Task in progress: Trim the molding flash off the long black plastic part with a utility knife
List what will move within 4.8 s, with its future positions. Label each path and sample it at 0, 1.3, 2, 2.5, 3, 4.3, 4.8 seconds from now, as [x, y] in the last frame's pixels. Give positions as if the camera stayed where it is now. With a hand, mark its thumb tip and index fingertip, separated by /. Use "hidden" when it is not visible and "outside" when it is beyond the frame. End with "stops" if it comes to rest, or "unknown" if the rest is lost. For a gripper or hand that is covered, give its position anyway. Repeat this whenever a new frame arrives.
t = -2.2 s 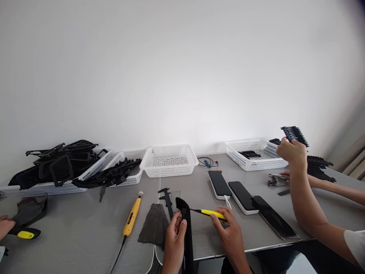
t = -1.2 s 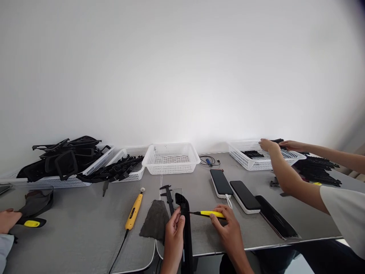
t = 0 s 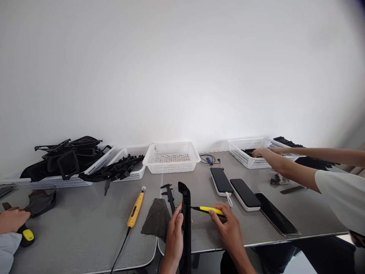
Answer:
yellow and black utility knife: [208, 210] [207, 210] [211, 206] [213, 204] [215, 203] [208, 208] [206, 211]
right hand: [211, 209]/[212, 210] [209, 209]/[210, 211] [214, 206]/[213, 207] [216, 205]/[216, 207] [219, 204]/[218, 207] [207, 210]/[205, 206] [207, 212]/[206, 214]

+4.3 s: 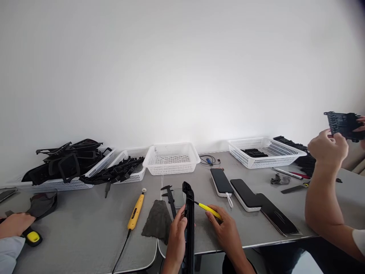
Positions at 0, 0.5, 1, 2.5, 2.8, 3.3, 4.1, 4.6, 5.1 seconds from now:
yellow and black utility knife: [208, 209] [207, 213] [205, 212] [202, 218] [203, 219] [202, 226] [204, 221] [202, 222] [211, 209]
left hand: [185, 214]/[186, 205] [182, 213]/[183, 204] [181, 212]/[182, 204] [177, 210]/[180, 206] [177, 214]/[178, 205] [173, 213]/[174, 205] [172, 214]/[174, 205] [175, 214]/[176, 205] [182, 216]/[184, 206]
right hand: [207, 211]/[206, 208] [207, 214]/[206, 215] [206, 214]/[206, 216] [204, 216]/[206, 224] [205, 217]/[207, 226] [203, 223]/[207, 231] [205, 219]/[207, 229] [204, 221]/[207, 229] [213, 211]/[212, 215]

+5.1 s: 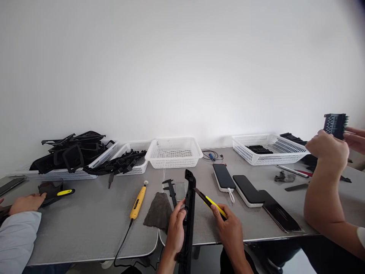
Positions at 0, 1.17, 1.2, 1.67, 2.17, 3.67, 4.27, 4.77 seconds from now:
long black plastic part: [189, 225] [186, 225] [186, 225] [185, 227] [186, 225] [184, 219] [185, 219] [185, 215]
yellow and black utility knife: [212, 203] [203, 221] [203, 221] [205, 219] [204, 219] [205, 221] [206, 215] [207, 212]
left hand: [183, 208]/[185, 199] [173, 204]/[175, 197] [173, 204]/[175, 197] [173, 204]/[176, 198] [179, 206]/[177, 197] [179, 209]/[181, 194] stops
right hand: [214, 205]/[213, 209] [204, 222]/[207, 229] [204, 222]/[207, 228] [206, 220]/[208, 228] [205, 220]/[207, 226] [205, 220]/[208, 229] [207, 216]/[209, 224] [209, 214]/[209, 221]

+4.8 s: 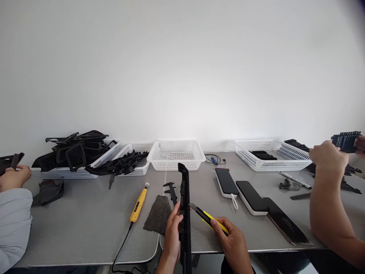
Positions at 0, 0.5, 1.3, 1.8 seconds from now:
yellow and black utility knife: [209, 218] [210, 219] [208, 227] [206, 233]
right hand: [212, 221]/[211, 228] [212, 221]/[211, 228] [210, 227]/[211, 236] [207, 231]/[211, 241]

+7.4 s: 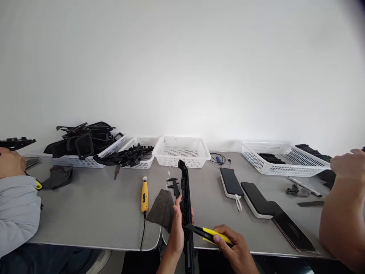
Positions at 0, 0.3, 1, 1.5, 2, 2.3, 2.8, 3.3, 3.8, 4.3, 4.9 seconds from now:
long black plastic part: [187, 219] [188, 218] [189, 220] [189, 221] [192, 226] stops
yellow and black utility knife: [210, 234] [209, 231] [214, 233] [212, 235] [211, 232] [213, 231] [213, 230] stops

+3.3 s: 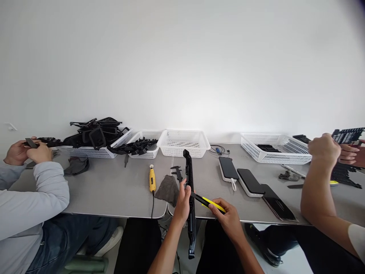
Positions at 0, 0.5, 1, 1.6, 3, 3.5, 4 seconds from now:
long black plastic part: [191, 202] [190, 201] [191, 201] [191, 201] [189, 196] [188, 193] [188, 193]
left hand: [187, 184]/[187, 179] [186, 183]/[187, 178] [186, 183]/[187, 178] [187, 184]/[188, 178] [178, 181]/[186, 178] [178, 181]/[186, 178] [184, 186]/[185, 179]

